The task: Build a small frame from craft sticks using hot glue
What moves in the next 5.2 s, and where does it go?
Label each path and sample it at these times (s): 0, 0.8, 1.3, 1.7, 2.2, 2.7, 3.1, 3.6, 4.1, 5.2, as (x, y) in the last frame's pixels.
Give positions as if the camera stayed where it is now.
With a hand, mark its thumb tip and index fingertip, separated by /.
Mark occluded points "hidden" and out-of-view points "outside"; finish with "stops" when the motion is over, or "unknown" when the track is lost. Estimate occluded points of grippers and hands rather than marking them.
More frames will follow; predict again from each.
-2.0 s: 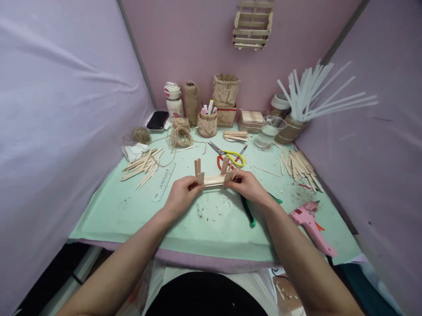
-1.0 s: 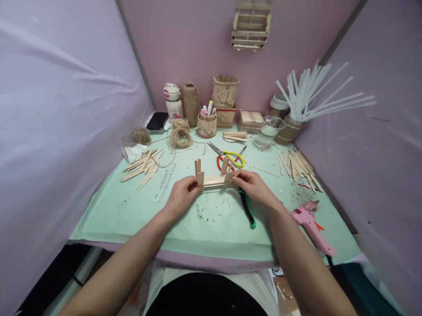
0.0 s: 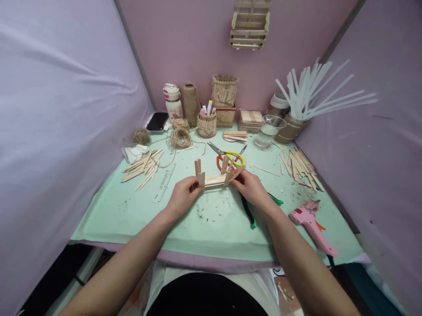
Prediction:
wooden craft stick: (236, 174) (237, 173) (237, 172) (237, 173) (237, 173) (236, 173) (237, 172) (237, 180) (240, 183) (232, 199)
left hand: (201, 187)/(202, 187) (200, 189)/(201, 185) (205, 192)/(196, 169) (207, 190)/(195, 157) (206, 189)/(197, 160) (206, 189)/(198, 162) (205, 188)/(199, 161) (202, 186)/(206, 159) (203, 187)/(208, 162) (218, 202)/(209, 186)
right hand: (232, 179)/(230, 177) (232, 180)/(230, 176) (231, 180)/(230, 177) (231, 180)/(230, 176) (232, 180)/(231, 177) (232, 180)/(231, 177) (232, 182)/(232, 179) (231, 189)/(232, 189) (234, 189)/(235, 191) (225, 200)/(225, 205)

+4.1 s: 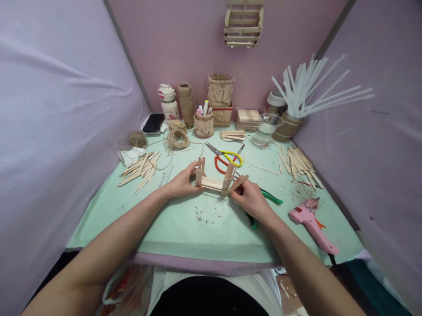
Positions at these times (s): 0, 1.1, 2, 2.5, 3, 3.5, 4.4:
wooden craft stick: hidden hidden hidden hidden hidden (229, 206) (248, 184)
wooden craft stick: (239, 183) (231, 200) (226, 217) (236, 197) (232, 194) (234, 204) (250, 182)
left hand: (201, 188)/(205, 163) (217, 204)/(207, 188) (215, 205)/(206, 187) (219, 203)/(205, 185) (221, 201)/(207, 183) (220, 203)/(207, 183) (208, 204)/(202, 184)
right hand: (232, 190)/(234, 192) (224, 202)/(224, 206) (223, 213)/(223, 220) (241, 200)/(234, 202) (226, 197)/(229, 199) (229, 204)/(228, 208) (248, 187)/(241, 188)

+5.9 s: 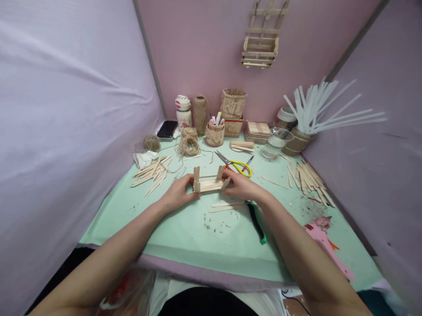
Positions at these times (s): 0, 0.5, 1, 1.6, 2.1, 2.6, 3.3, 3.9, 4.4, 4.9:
wooden craft stick: (222, 209) (222, 209) (222, 209) (222, 209) (222, 209) (231, 208) (246, 222) (246, 226) (225, 222) (224, 219)
left hand: (200, 193)/(199, 179) (201, 193)/(199, 172) (201, 193)/(199, 169) (201, 192)/(199, 165) (194, 184)/(194, 167) (217, 211)/(219, 212) (223, 216)/(229, 219) (232, 220)/(230, 218) (215, 222)/(214, 217) (210, 222)/(211, 214)
right hand: (224, 192)/(218, 178) (224, 191)/(219, 178) (224, 191)/(219, 177) (222, 191)/(219, 170) (235, 183)/(229, 175) (247, 202)/(250, 209) (278, 235)/(273, 230) (277, 236)/(269, 235) (336, 253)/(335, 268) (317, 242)/(324, 239)

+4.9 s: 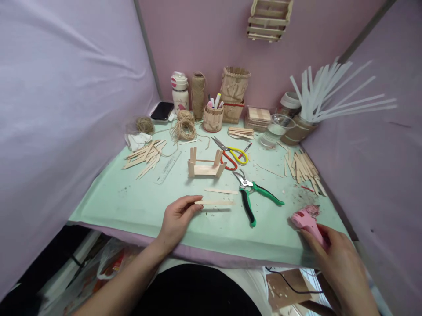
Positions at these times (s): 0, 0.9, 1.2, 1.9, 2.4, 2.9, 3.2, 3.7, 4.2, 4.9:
pink hot glue gun: (309, 226) (242, 234) (240, 233) (240, 232) (241, 233) (242, 233) (255, 233) (261, 229) (257, 227) (256, 228)
left hand: (200, 205)/(202, 198) (202, 208)/(204, 205) (202, 208)/(205, 206) (203, 209)/(206, 206) (203, 208)/(206, 207) (202, 208)/(205, 207) (200, 206)/(201, 203) stops
right hand: (304, 227)/(310, 225) (237, 246)/(230, 230) (236, 245)/(229, 229) (236, 243)/(229, 225) (236, 243)/(229, 224) (236, 245)/(231, 226) (251, 244)/(244, 228) (258, 239)/(246, 223) (255, 237)/(248, 231) (253, 238)/(248, 231)

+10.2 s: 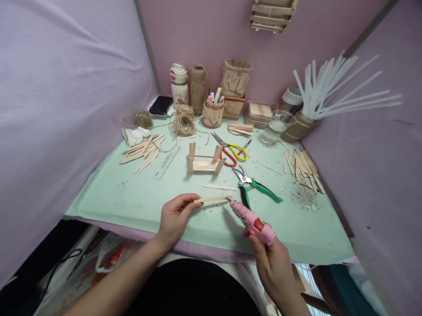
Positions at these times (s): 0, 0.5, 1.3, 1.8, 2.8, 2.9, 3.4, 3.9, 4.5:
pink hot glue gun: (253, 222) (253, 222) (254, 222) (259, 223) (303, 229) stops
wooden craft stick: (214, 199) (214, 199) (213, 199) (215, 201) (209, 181) (208, 179) (205, 172) stops
left hand: (198, 201)/(199, 199) (199, 202)/(199, 200) (198, 202)/(200, 199) (198, 203)/(201, 201) (190, 179)/(190, 179) (190, 177)/(191, 178) (187, 170)/(187, 173) stops
right hand: (251, 233)/(245, 222) (251, 232)/(245, 221) (251, 233)/(246, 218) (257, 235)/(250, 216) (225, 180)/(224, 184) (226, 177)/(225, 182) (224, 171)/(222, 175) (223, 169)/(222, 172) (224, 169)/(222, 171)

